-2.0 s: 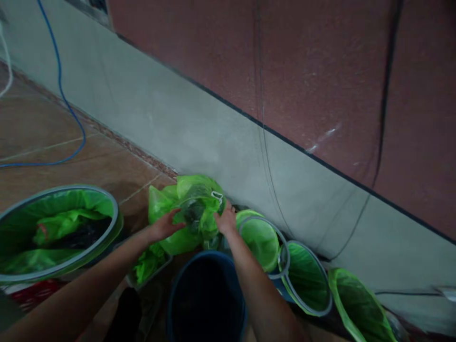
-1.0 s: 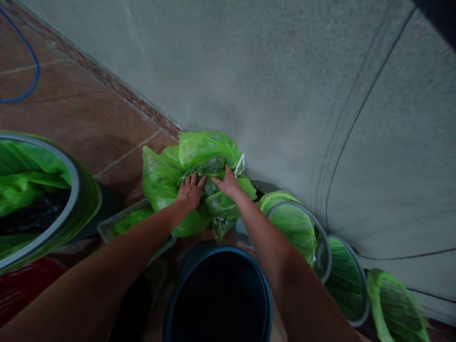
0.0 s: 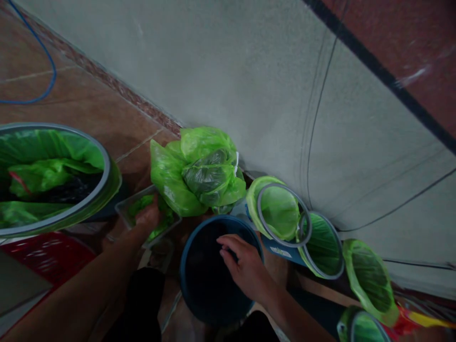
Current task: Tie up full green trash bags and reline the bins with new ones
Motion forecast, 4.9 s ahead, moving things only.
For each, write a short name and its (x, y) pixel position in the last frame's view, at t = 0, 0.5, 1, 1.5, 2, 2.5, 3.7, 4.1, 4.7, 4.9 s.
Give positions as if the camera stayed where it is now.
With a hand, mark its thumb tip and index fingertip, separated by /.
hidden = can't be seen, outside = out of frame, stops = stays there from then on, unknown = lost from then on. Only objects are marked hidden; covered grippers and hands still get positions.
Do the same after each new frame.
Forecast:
empty green bin liner: (150, 212) (152, 211) (159, 211) (152, 209) (204, 176) (222, 173) (298, 185) (303, 222) (287, 252) (301, 279)
crumpled spare green bags: hidden hidden hidden hidden hidden hidden (151, 209) (157, 216) (163, 223) (162, 226)
left hand: (166, 213)/(158, 209) (144, 204)/(144, 207) (151, 234)/(153, 228) (155, 225)/(150, 224) (148, 223)/(139, 211) (202, 198)/(198, 177) (163, 221)/(158, 219) (157, 213)/(153, 208) (173, 215)/(167, 218) (218, 227)/(215, 221)
right hand: (223, 253)/(213, 244) (162, 227)/(174, 200) (194, 186)/(186, 185) (164, 212)/(166, 208) (235, 170)/(231, 172) (255, 189)/(247, 181) (323, 195)/(319, 181) (333, 236)/(327, 219) (307, 265)/(292, 248) (309, 283)/(298, 259)

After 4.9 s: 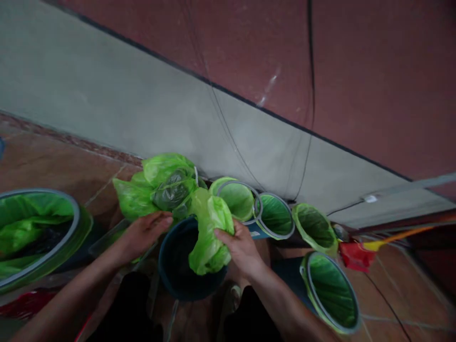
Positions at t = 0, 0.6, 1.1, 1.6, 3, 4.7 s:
empty green bin liner: (212, 231) (219, 267) (217, 267) (208, 286) (215, 266) (213, 240)
crumpled spare green bags: (136, 244) (130, 272) stops
left hand: (169, 223)/(171, 222) (183, 228)/(187, 214) (200, 224)/(201, 211) (212, 235)/(217, 221) (189, 224)/(191, 219) (147, 217)/(151, 210)
right hand: (214, 231)/(213, 222) (258, 244)/(251, 236) (247, 262)/(252, 238) (235, 243)/(230, 242) (265, 245)/(255, 230) unknown

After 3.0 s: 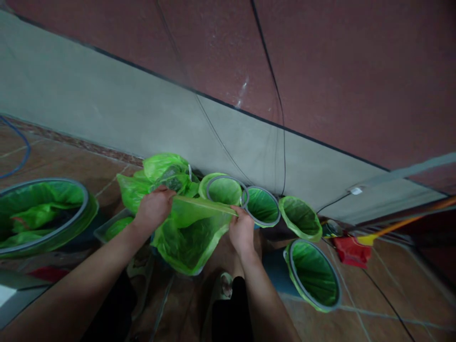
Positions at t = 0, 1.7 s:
empty green bin liner: (192, 233) (195, 216)
left hand: (172, 198)/(176, 198) (139, 192)/(143, 190)

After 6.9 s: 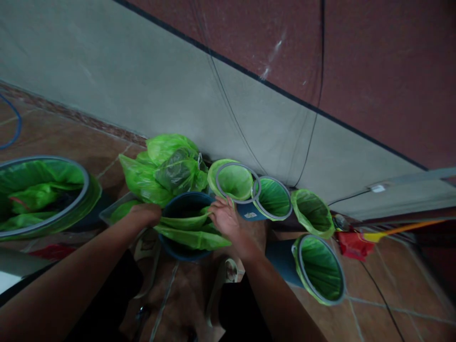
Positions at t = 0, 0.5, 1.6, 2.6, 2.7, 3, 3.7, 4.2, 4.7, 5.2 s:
empty green bin liner: (192, 231) (194, 236) (203, 238) (196, 236) (197, 235) (197, 234) (203, 229) (204, 238) (202, 239) (198, 245)
right hand: (211, 215)/(209, 215) (203, 209)/(207, 216) (216, 212)/(210, 211) (214, 209)/(211, 209) (216, 207)/(215, 209) (214, 213)/(215, 201) (226, 208)/(222, 210) (219, 226)/(226, 211) (223, 207)/(223, 210) (216, 215)/(215, 209)

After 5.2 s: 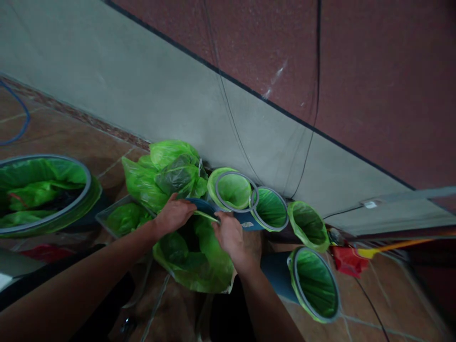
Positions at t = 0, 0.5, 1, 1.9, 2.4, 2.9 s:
empty green bin liner: (195, 252) (197, 252) (198, 252) (183, 252) (183, 245) (185, 244)
left hand: (193, 212)/(195, 214) (186, 209)/(189, 212) (188, 212)/(192, 214) (181, 206)/(181, 209) (175, 205)/(176, 207) (184, 207)/(182, 207)

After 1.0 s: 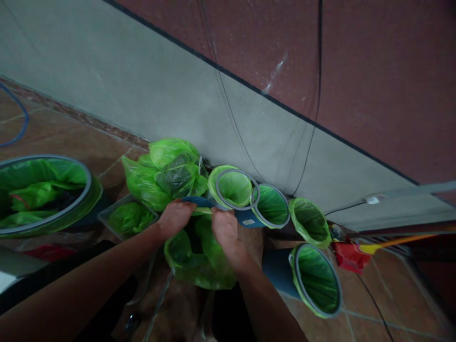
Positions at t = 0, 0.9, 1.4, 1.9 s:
empty green bin liner: (199, 250) (185, 250) (184, 243) (187, 242)
left hand: (189, 211)/(193, 213) (182, 205)/(181, 208) (175, 204)/(177, 206) (185, 206)/(183, 206)

